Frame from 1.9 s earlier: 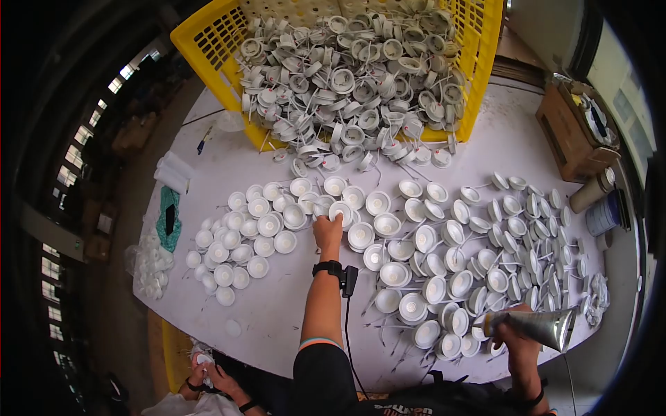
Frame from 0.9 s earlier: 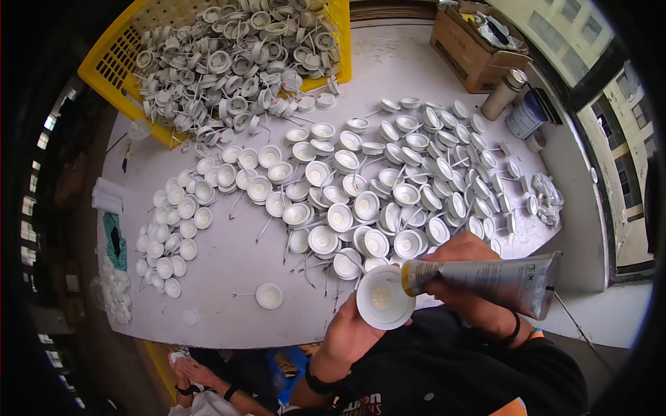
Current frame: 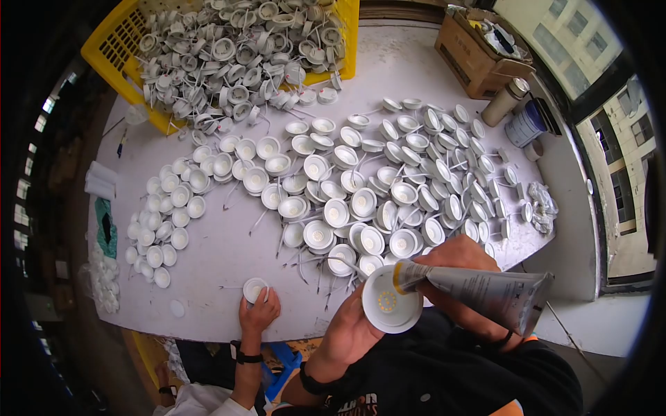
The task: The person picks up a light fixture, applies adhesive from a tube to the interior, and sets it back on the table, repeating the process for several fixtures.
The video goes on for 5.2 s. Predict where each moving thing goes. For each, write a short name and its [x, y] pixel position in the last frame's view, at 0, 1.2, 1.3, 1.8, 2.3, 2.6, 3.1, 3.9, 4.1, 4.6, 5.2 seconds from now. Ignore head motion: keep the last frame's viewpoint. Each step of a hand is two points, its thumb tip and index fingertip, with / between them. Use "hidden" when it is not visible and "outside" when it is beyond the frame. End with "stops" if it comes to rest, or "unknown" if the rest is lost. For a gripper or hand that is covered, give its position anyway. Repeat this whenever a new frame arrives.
silver adhesive tube: [479, 292] [450, 283] [453, 275] [431, 270] [388, 229] [391, 215] [436, 247] [478, 304] [475, 304] [465, 318] [450, 311]
round white light fixture: [392, 298] [372, 293] [360, 295] [249, 289] [242, 278] stops
round white light fixture: [197, 207] [197, 207] [197, 207] [197, 207] [197, 207] [200, 208] [241, 258] [382, 309] [382, 311] [381, 311] [355, 300]
left hand: [354, 300]/[386, 275] [332, 291]/[365, 267] [319, 290]/[355, 268] [247, 289]/[253, 289] [194, 223]/[201, 226] [201, 211]/[207, 216] [235, 263]/[244, 244] [344, 308]/[375, 285] [342, 309]/[373, 286] [341, 311]/[379, 284] [319, 299]/[355, 277]
right hand: [420, 291]/[421, 272] [395, 280]/[393, 275] [396, 281]/[395, 272] [380, 280]/[385, 262] [345, 240]/[356, 227] [352, 227]/[356, 218] [388, 253]/[395, 237] [416, 305]/[414, 292] [411, 305]/[408, 290] [409, 309]/[402, 289] [392, 334]/[383, 309]

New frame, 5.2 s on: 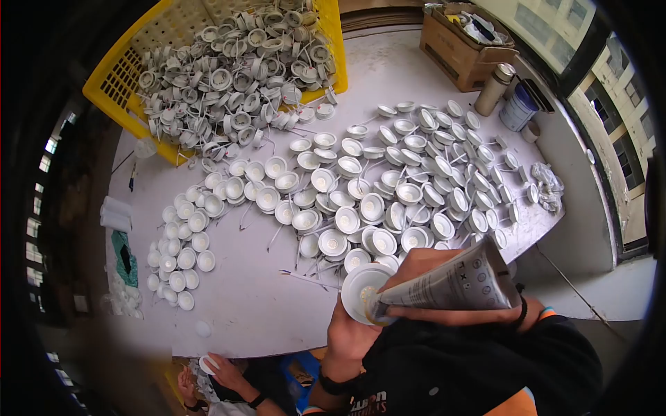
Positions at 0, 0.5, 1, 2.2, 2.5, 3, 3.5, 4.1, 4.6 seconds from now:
silver adhesive tube: [453, 286] [441, 250] [404, 250] [423, 246] [462, 280] [465, 287] [450, 296] [447, 318] [422, 286]
round white light fixture: [370, 294] [329, 306] [276, 313] [261, 314] stops
round white light fixture: [205, 261] [205, 261] [205, 261] [243, 288] [344, 303] [375, 310] [369, 310] [361, 310] [359, 305]
left hand: [335, 294]/[367, 272] [308, 296]/[336, 276] [268, 299]/[270, 309] [237, 291]/[248, 271] [312, 299]/[345, 275] [345, 306]/[380, 283] unknown
right hand: [401, 314]/[390, 291] [392, 270]/[395, 252] [364, 269]/[370, 256] [378, 266]/[385, 250] [410, 297]/[412, 276] [406, 297]/[399, 287] [393, 302]/[387, 288] [418, 316]/[400, 293] [372, 295]/[364, 287]

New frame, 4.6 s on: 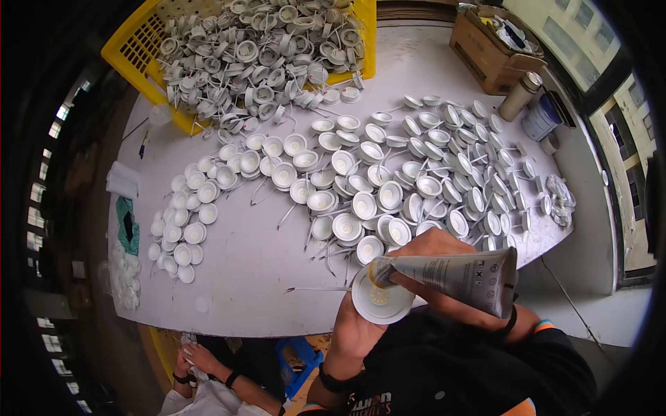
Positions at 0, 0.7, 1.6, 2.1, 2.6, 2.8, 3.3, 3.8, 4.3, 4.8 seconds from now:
silver adhesive tube: [453, 277] [436, 244] [418, 181] [453, 197] [501, 241] [506, 260] [491, 280] [486, 285] [478, 293] [470, 289]
round white light fixture: [382, 292] [283, 290] hidden hidden [179, 343] stops
round white light fixture: [226, 177] [226, 177] [226, 178] [228, 198] [370, 275] [392, 285] [401, 293] [402, 296] [396, 294] [383, 287]
left hand: [344, 290]/[375, 266] [268, 278]/[274, 284] [219, 179]/[214, 177] [228, 198]/[225, 194] [344, 273]/[364, 245] [362, 275]/[385, 246] [362, 291]/[397, 265] [363, 294]/[395, 269] [361, 290]/[394, 268] [343, 288]/[380, 265]
right hand: [400, 282]/[393, 272] [392, 258]/[398, 245] [385, 190]/[396, 185] [416, 200]/[424, 194] [463, 245]/[459, 230] [446, 271]/[450, 250] [431, 282]/[428, 267] [427, 282]/[422, 269] [432, 286]/[426, 263] [419, 308]/[413, 295]

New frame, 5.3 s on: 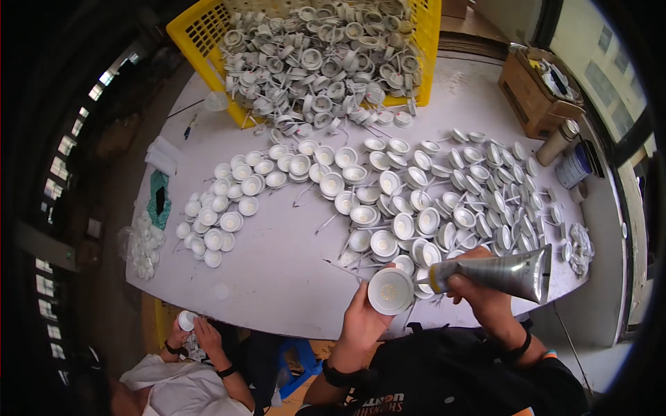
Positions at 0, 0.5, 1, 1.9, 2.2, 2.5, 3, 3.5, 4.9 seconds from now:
silver adhesive tube: [497, 274] [474, 260] [471, 219] [526, 266] [528, 291] [523, 301] [517, 301] [515, 312] [497, 269]
round white light fixture: [390, 291] [314, 292] [271, 307] [192, 326] stops
round white light fixture: [276, 180] [276, 180] [275, 179] [383, 270] [437, 305] [440, 309] [441, 310] [438, 311] [316, 283]
left hand: [361, 280]/[391, 268] [301, 280]/[296, 287] [274, 178]/[278, 187] [361, 263]/[385, 243] [407, 292]/[439, 279] [407, 299]/[440, 287] [411, 303]/[438, 287] [410, 302]/[441, 288] [301, 272]/[315, 272]
right hand: [452, 281]/[456, 268] [437, 266]/[444, 256] [436, 225]/[444, 223] [486, 272]/[485, 259] [480, 294]/[479, 280] [475, 300]/[474, 285] [469, 297]/[469, 284] [477, 301]/[475, 283] [459, 277]/[463, 267]

